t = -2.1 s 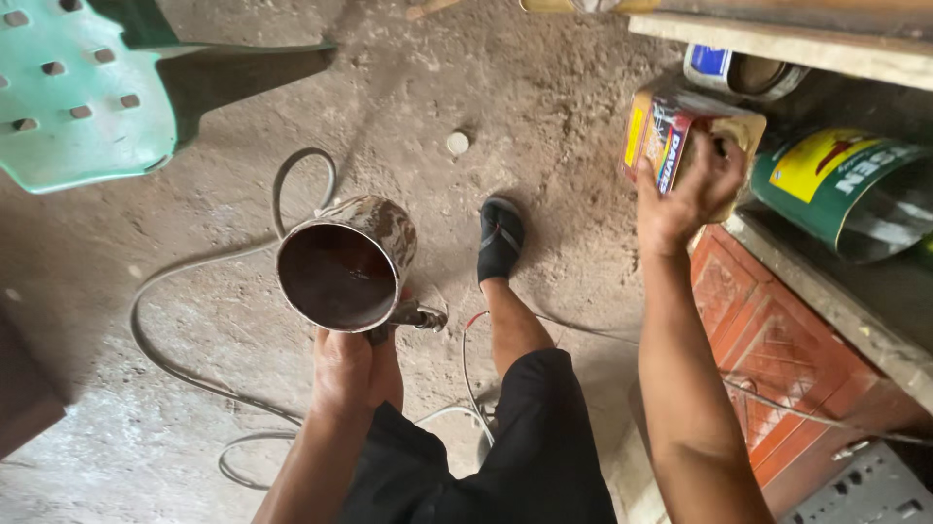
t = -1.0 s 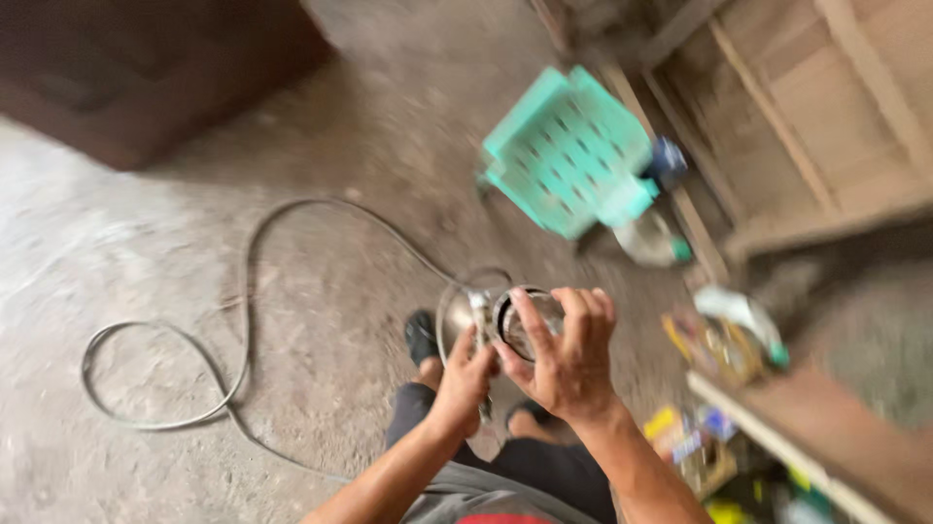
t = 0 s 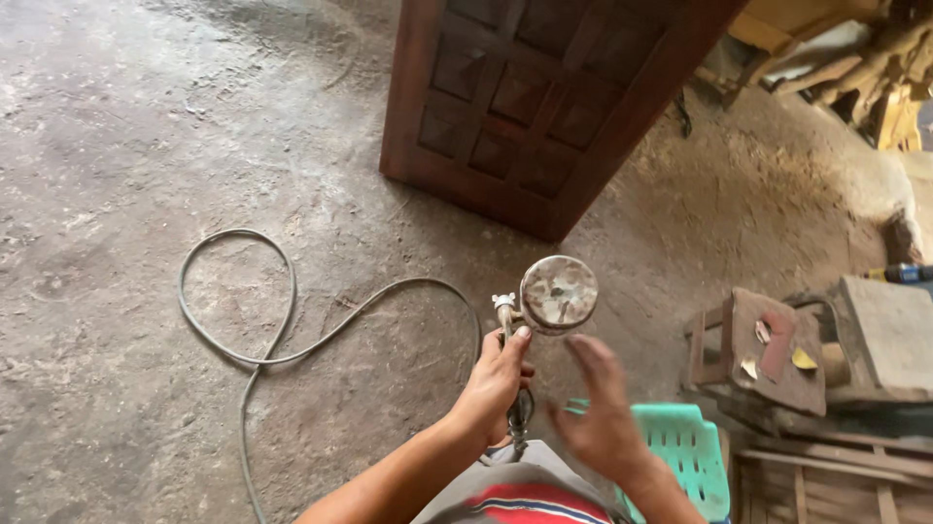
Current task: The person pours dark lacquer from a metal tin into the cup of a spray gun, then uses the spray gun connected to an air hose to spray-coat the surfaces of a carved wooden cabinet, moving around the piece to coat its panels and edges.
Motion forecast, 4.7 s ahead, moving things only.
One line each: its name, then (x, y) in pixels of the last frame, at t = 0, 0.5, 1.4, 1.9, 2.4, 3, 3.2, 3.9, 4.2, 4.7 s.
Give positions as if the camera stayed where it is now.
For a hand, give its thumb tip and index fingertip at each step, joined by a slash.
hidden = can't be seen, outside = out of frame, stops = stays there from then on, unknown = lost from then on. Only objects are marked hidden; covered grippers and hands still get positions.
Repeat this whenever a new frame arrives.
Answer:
metal spray gun with paint cup: (528, 317) (625, 164) (705, 12) (620, 11) (569, 28) (500, 120) (498, 120) outside outside outside
round metal spray cup lid: (560, 291) (679, 115) (665, 19) outside (576, 13) (486, 115) (482, 114) outside outside outside
long grey air hose: (357, 313) (357, 313) (417, 294) (388, 242) (425, 244) (466, 259) (471, 254) (469, 157) (478, 99) outside
left hand: (523, 335)/(521, 333) (635, 204)/(595, 177) (415, 265)/(418, 258) (399, 194)/(387, 206) (451, 175)/(444, 192) (488, 181)/(479, 194) (493, 177)/(486, 189) (497, 88)/(484, 98) (508, 28)/(493, 33) outside
right hand: (553, 395)/(580, 334) (588, 225)/(590, 199) outside (617, 39)/(607, 51) (570, 43)/(569, 33) (508, 131)/(507, 121) (504, 130)/(505, 122) outside outside outside

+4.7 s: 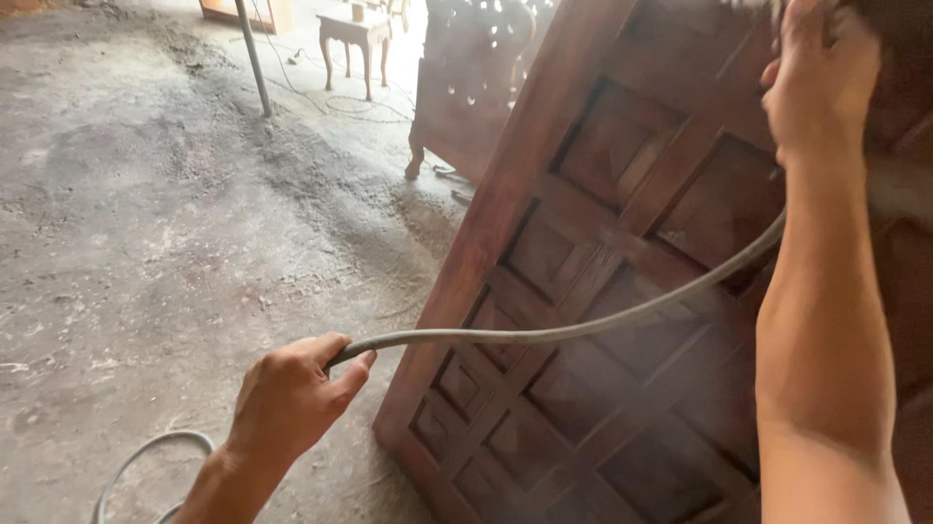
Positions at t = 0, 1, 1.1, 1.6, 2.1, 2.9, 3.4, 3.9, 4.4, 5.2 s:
metal spray gun with paint cup: (795, 9) (536, 290) (509, 320) (450, 424) (416, 458) (435, 400) (490, 274) (579, 95) (544, 161) (502, 240)
round metal spray cup lid: (609, 217) (559, 249) (527, 292) (442, 407) (401, 448) (438, 377) (506, 223) hidden hidden (524, 213)
long grey air hose: (423, 336) (297, 405) (283, 413) (301, 455) (330, 478) (298, 449) (289, 393) (354, 310) (381, 198) (322, 327)
left hand: (367, 359)/(346, 365) (254, 415)/(241, 412) (249, 418)/(233, 417) (280, 459)/(258, 462) (316, 485)/(295, 488) (277, 454)/(260, 455) (259, 391)/(247, 391) (305, 309)/(297, 306) (319, 216)/(313, 211) (280, 323)/(271, 324)
right hand: outside/(777, 44) (515, 330)/(543, 332) (486, 365)/(514, 363) (433, 449)/(456, 434) (405, 483)/(427, 464) (416, 429)/(439, 425) (467, 307)/(495, 327) (572, 108)/(592, 146) outside (470, 271)/(502, 276)

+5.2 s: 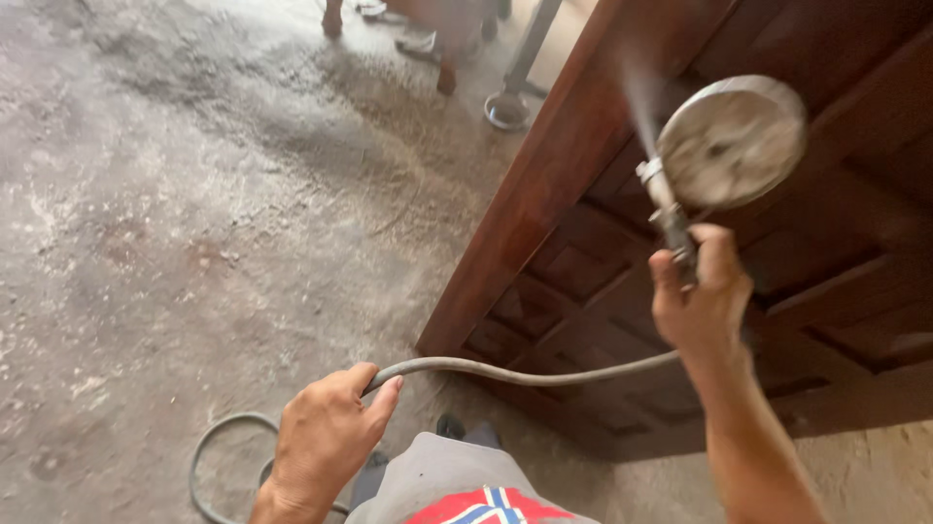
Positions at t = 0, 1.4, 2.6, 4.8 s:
metal spray gun with paint cup: (688, 189) (452, 404) (704, 128) outside
round metal spray cup lid: (730, 143) (437, 394) (747, 4) hidden
long grey air hose: (445, 362) (399, 501) (416, 353) outside
left hand: (394, 383)/(375, 380) (381, 517)/(363, 520) (369, 362)/(349, 351) outside
right hand: (654, 251)/(687, 239) (448, 424)/(468, 410) (676, 193)/(701, 221) outside

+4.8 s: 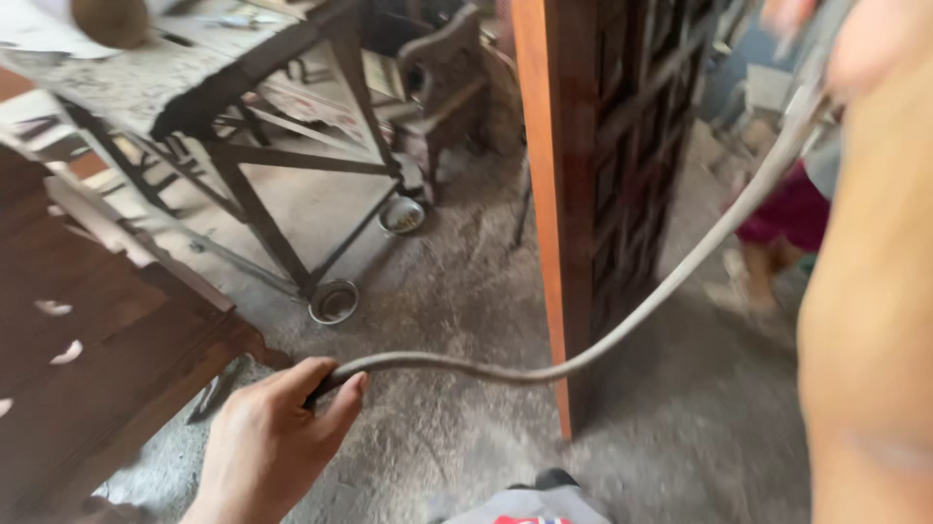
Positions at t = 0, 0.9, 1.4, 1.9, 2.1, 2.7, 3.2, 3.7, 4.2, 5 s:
metal spray gun with paint cup: (816, 51) (670, 465) (682, 428) (644, 421) (638, 420) (639, 462) (632, 466) (644, 443) (651, 403) (681, 336)
round metal spray cup lid: hidden (718, 447) (747, 425) (664, 401) (652, 402) (662, 452) (660, 458) (686, 445) (694, 402) (733, 314)
long grey air hose: (437, 361) (417, 463) (463, 461) (529, 510) outside outside outside (502, 521) (497, 485) (492, 419)
left hand: (366, 377)/(343, 368) (358, 447)/(346, 449) (421, 447)/(405, 443) (502, 503)/(481, 503) outside outside outside outside/(472, 522) (465, 470)/(462, 457) (464, 404)/(457, 386)
right hand: outside/(787, 6) (660, 477)/(630, 489) (668, 466)/(644, 446) (627, 447)/(629, 446) (623, 450)/(630, 447) (623, 489)/(623, 491) (614, 477)/(607, 483) (631, 455)/(618, 453) (639, 419)/(617, 421) (651, 365)/(633, 371)

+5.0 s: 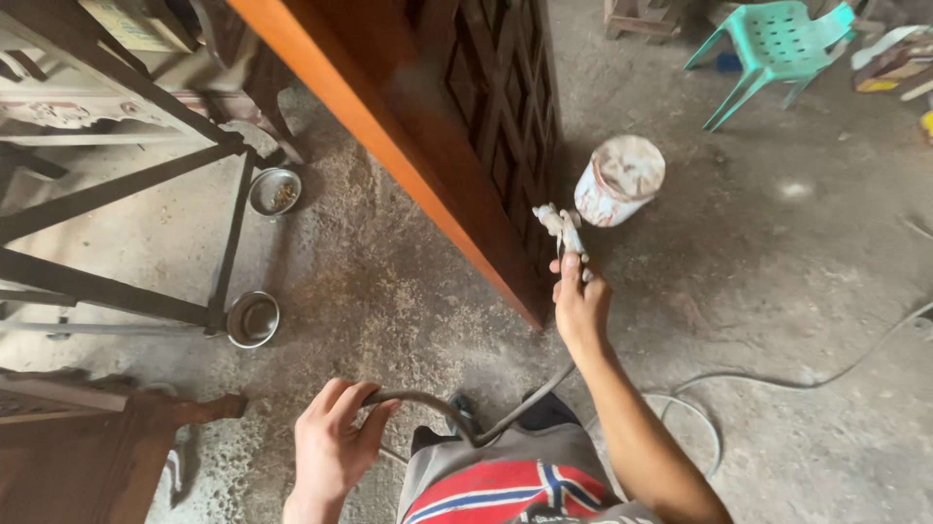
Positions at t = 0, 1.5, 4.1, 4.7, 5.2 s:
metal spray gun with paint cup: (588, 211) (587, 81) hidden outside outside
round metal spray cup lid: (630, 166) outside hidden hidden hidden
long grey air hose: (430, 400) (387, 331) (154, 129) (177, 126) (273, 188)
left hand: (394, 401)/(377, 387) (347, 321)/(330, 300) (47, 142)/outside (130, 154)/(34, 102) (145, 241)/(32, 186)
right hand: (569, 255)/(556, 265) (571, 129)/(545, 158) unknown

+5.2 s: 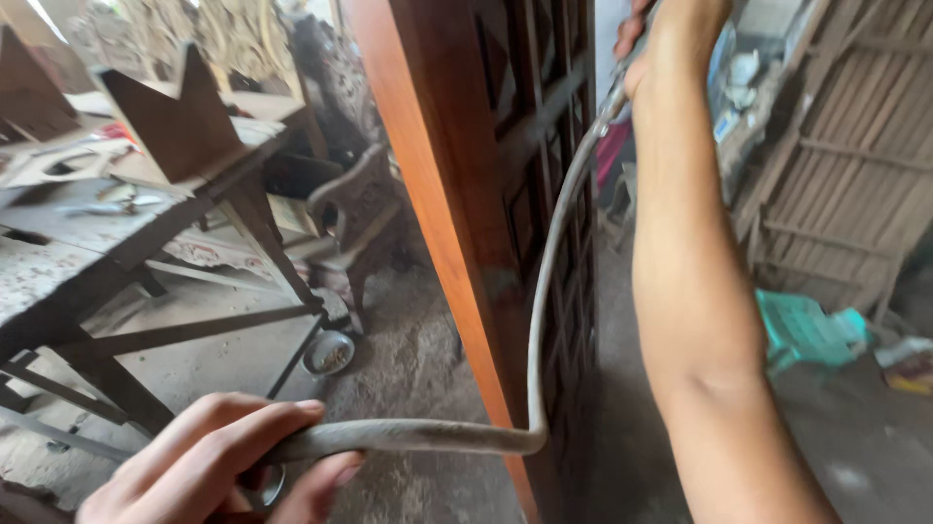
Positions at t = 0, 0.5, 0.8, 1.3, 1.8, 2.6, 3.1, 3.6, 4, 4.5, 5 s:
metal spray gun with paint cup: (634, 51) (675, 247) (664, 310) (650, 377) (642, 429) (654, 413) (664, 357) (665, 255) (671, 159) outside hidden
round metal spray cup lid: hidden (731, 224) (714, 292) (685, 362) (676, 416) (684, 401) (698, 344) (703, 234) (722, 134) hidden hidden
long grey air hose: (437, 435) outside (498, 523) (579, 515) outside outside (588, 496) (566, 437) (592, 349) (582, 304) (561, 302)
left hand: (343, 456)/(301, 403) outside/(352, 469) (434, 522)/(406, 489) (532, 518)/(517, 500) outside/(537, 523) outside (540, 516)/(529, 511) (512, 463)/(491, 455) (541, 372)/(520, 363) (537, 345)/(510, 335) (508, 364)/(482, 360)
right hand: outside (668, 253)/(632, 276) (660, 321)/(632, 335) (644, 390)/(623, 407) (640, 438)/(624, 449) (652, 407)/(634, 421) (662, 364)/(643, 373) (658, 260)/(638, 276) (667, 158)/(634, 182) outside unknown

